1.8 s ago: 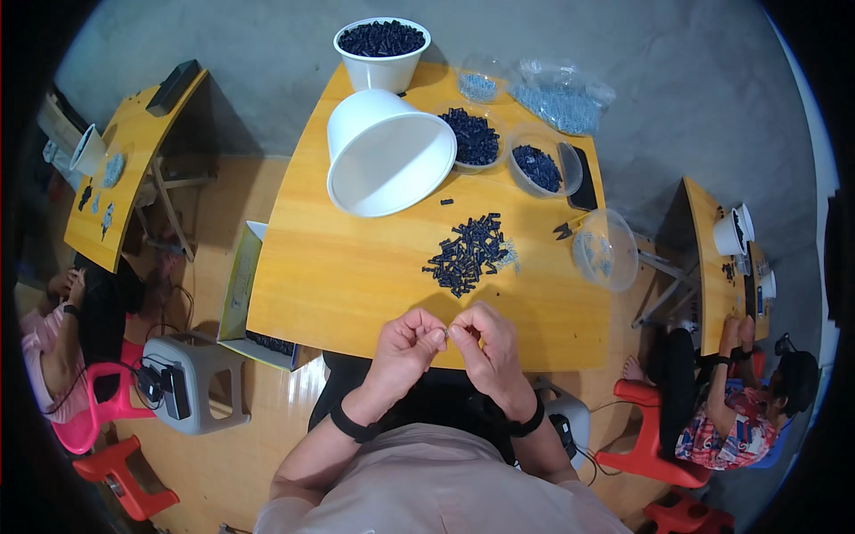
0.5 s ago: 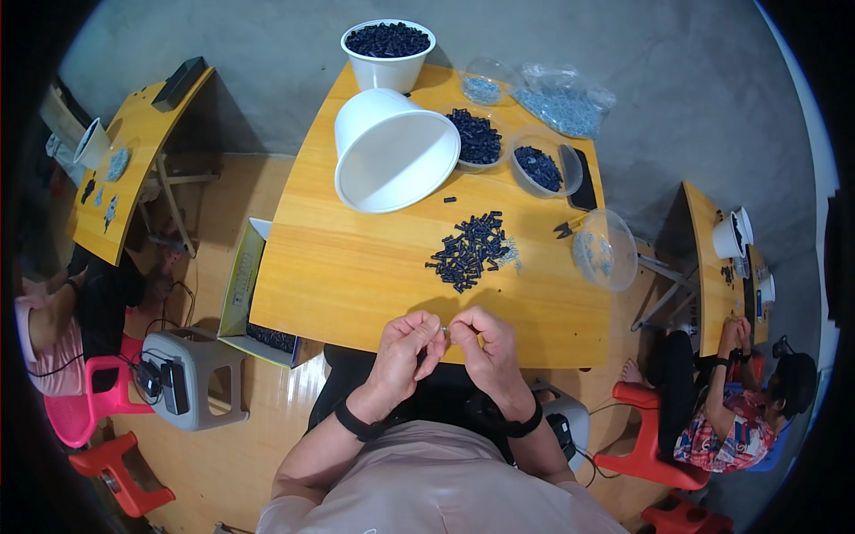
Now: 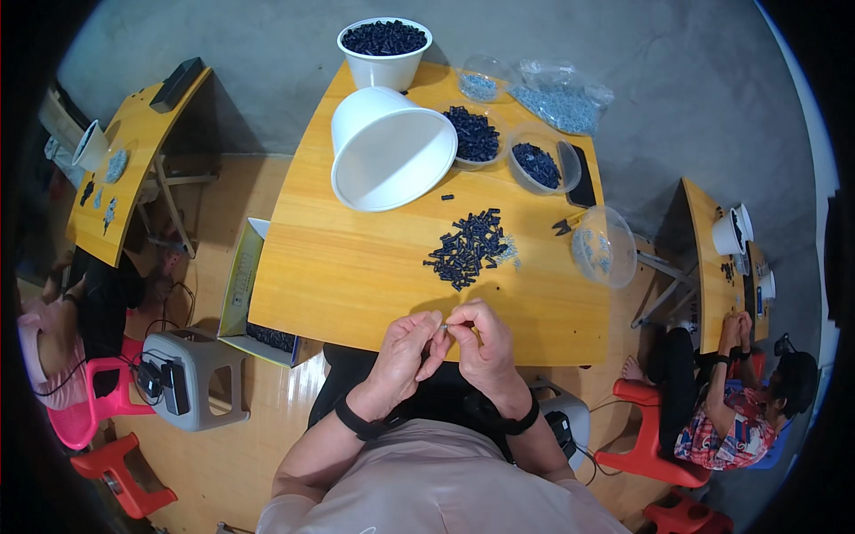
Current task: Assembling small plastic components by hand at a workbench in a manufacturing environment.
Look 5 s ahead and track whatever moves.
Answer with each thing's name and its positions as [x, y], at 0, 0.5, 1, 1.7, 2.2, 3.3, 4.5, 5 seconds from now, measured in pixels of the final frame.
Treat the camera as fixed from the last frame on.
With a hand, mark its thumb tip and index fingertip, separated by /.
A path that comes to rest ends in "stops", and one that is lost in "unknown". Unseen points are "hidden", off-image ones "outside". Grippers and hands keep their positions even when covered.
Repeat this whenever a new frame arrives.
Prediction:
dark blue plastic sleeve: hidden hidden hidden [421, 349] [438, 344] [408, 300] [407, 349] [426, 401]
small black plastic insert: hidden hidden hidden hidden hidden [490, 268] [433, 354] [444, 401]
left hand: [435, 311]/[439, 339] [423, 305]/[434, 332] [418, 308]/[430, 324] [384, 307]/[425, 314] [400, 310]/[447, 305] [402, 300]/[405, 298] [396, 348]/[403, 347] [419, 406]/[421, 393]
right hand: [452, 324]/[455, 322] [511, 292]/[514, 290] [503, 301]/[506, 292] [453, 360]/[456, 359] [451, 349]/[447, 347] [495, 288]/[493, 281] [439, 359]/[436, 351] [451, 401]/[449, 397]

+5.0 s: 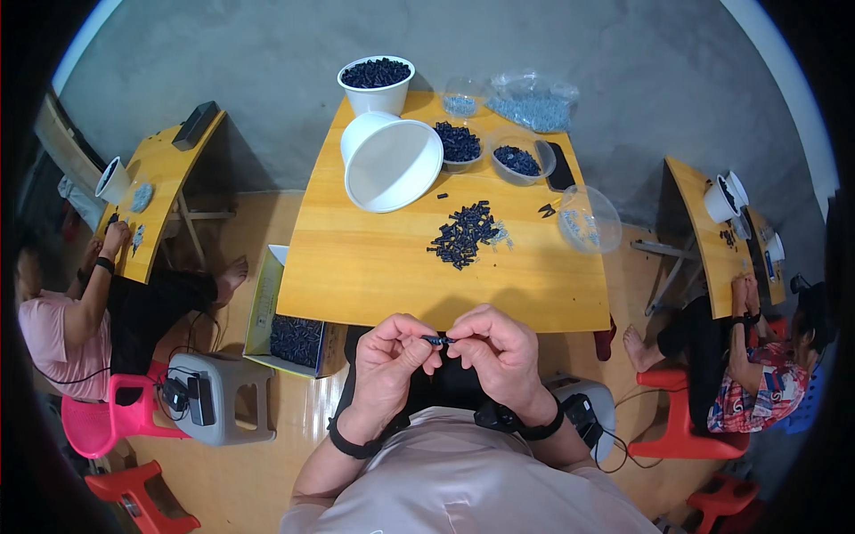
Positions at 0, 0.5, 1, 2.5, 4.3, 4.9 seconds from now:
dark blue plastic sleeve: [433, 340] [439, 350] [446, 360] hidden [409, 328] hidden
left hand: [426, 342]/[428, 337] [435, 350]/[435, 347] [445, 359]/[439, 357] [439, 316]/[441, 315] [404, 332]/[407, 330] [275, 336]/[274, 336]
right hand: [456, 343]/[453, 336] [464, 348]/[461, 348] [471, 351]/[466, 362] [451, 313]/[456, 316] [411, 338]/[397, 309] [451, 309]/[454, 293]

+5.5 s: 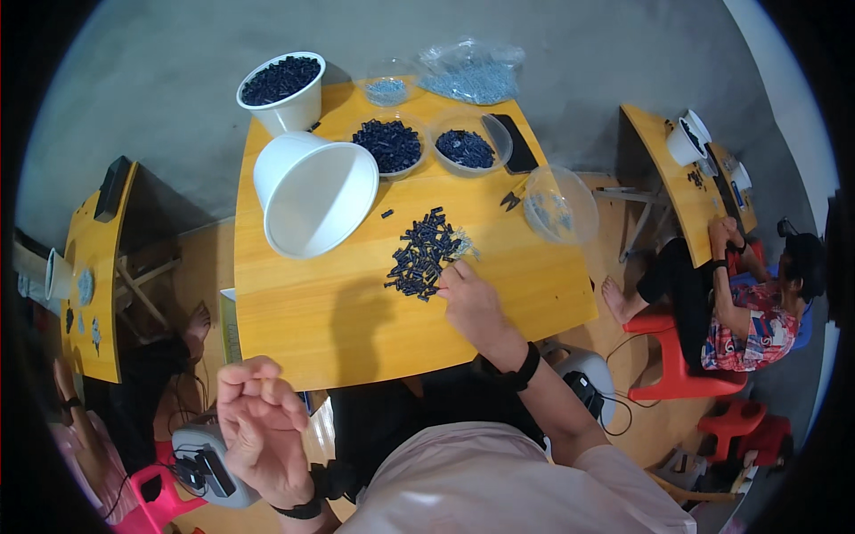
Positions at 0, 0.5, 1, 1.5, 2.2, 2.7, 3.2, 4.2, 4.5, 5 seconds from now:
small black plastic insert: hidden [438, 290] [428, 320] [439, 327] [461, 284] stops
left hand: [236, 417]/[245, 368] [259, 326]/[278, 311] [406, 335]/[403, 323] [421, 345]/[416, 330] [416, 330]/[409, 304] [391, 327]/[378, 309] [392, 325]/[387, 316] [430, 312]/[424, 288] [422, 307]/[396, 282] [423, 303]/[389, 277]
right hand: [442, 292]/[447, 289] [443, 295]/[443, 291] [439, 318]/[441, 316] [448, 329]/[449, 327] [472, 253]/[469, 244] [465, 199]/[463, 197] [427, 138]/[418, 141] [374, 167]/[373, 134] [370, 170]/[375, 145] [373, 147]/[381, 139]

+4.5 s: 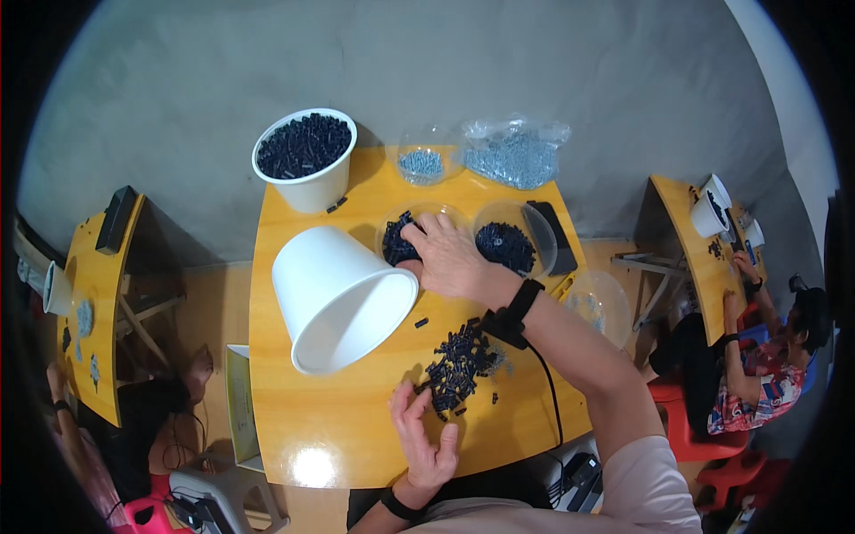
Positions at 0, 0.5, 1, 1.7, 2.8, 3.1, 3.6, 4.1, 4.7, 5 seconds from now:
handful of dark blue plastic sleeves: [407, 230] [407, 231] [457, 229] [420, 364] [413, 388] stops
dark blue plastic sleeve: [421, 322] [421, 322] [421, 322] [421, 322] [421, 322] [421, 322] [443, 353] [443, 485] [430, 473] [415, 472]
left hand: [455, 424]/[429, 396] [456, 419]/[422, 390] [439, 420]/[413, 388] [388, 430]/[368, 376] [381, 419]/[379, 371] [351, 417]/[351, 373] [388, 435]/[384, 386] [434, 480]/[433, 476] [420, 470]/[429, 465] [407, 466]/[417, 463]
right hand: [405, 268]/[410, 237] [408, 240]/[417, 230] [447, 200]/[443, 215] [386, 386]/[386, 373] [495, 342]/[490, 340] [457, 339]/[440, 324] [457, 361]/[449, 343] [465, 492]/[465, 487] [491, 395]/[493, 388] [490, 401]/[491, 395]

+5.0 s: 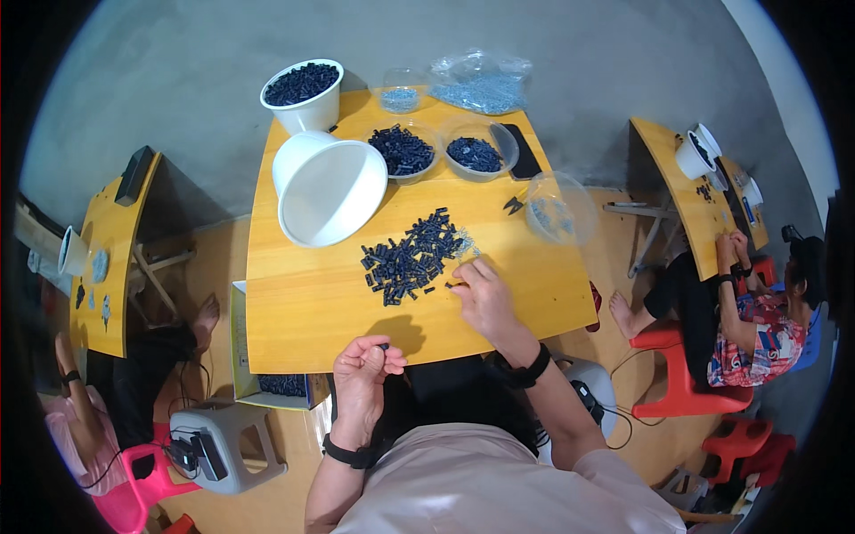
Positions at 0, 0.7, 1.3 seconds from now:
tiny metal spring: hidden [477, 249] [428, 333]
right hand: [460, 290]/[459, 280] [483, 256]/[484, 247] [434, 329]/[431, 324]

